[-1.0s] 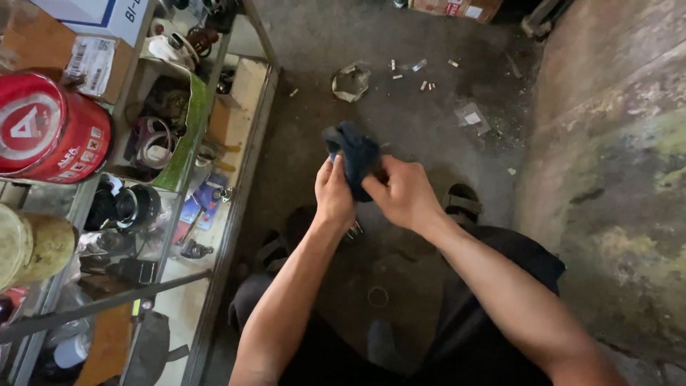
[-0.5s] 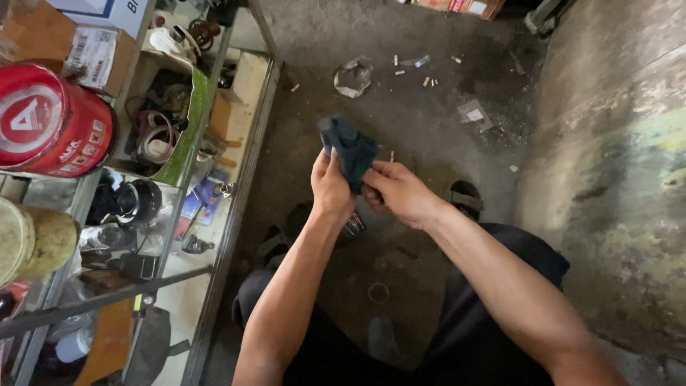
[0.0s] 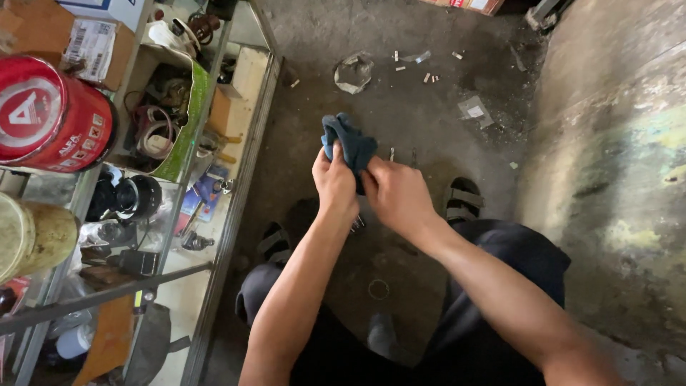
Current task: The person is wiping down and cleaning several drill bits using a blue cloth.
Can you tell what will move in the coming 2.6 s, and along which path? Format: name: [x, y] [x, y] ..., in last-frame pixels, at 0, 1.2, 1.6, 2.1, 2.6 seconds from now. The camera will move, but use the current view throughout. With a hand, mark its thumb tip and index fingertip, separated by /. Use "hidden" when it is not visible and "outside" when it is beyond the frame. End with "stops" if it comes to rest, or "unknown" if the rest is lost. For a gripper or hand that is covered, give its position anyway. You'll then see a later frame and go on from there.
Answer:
blue cloth: [349, 145] [373, 156] [323, 141] [317, 146] [260, 141]
metal drill bit: hidden [365, 143] [351, 184] [349, 187] [342, 189]
left hand: [336, 143]/[347, 140] [383, 171]/[371, 145] [321, 135]/[330, 132] [292, 132]/[320, 151] [230, 134]/[257, 134]
right hand: [363, 174]/[372, 175] [384, 183]/[389, 168] [359, 199]/[365, 199] [363, 189]/[362, 211] [364, 204]/[368, 226]

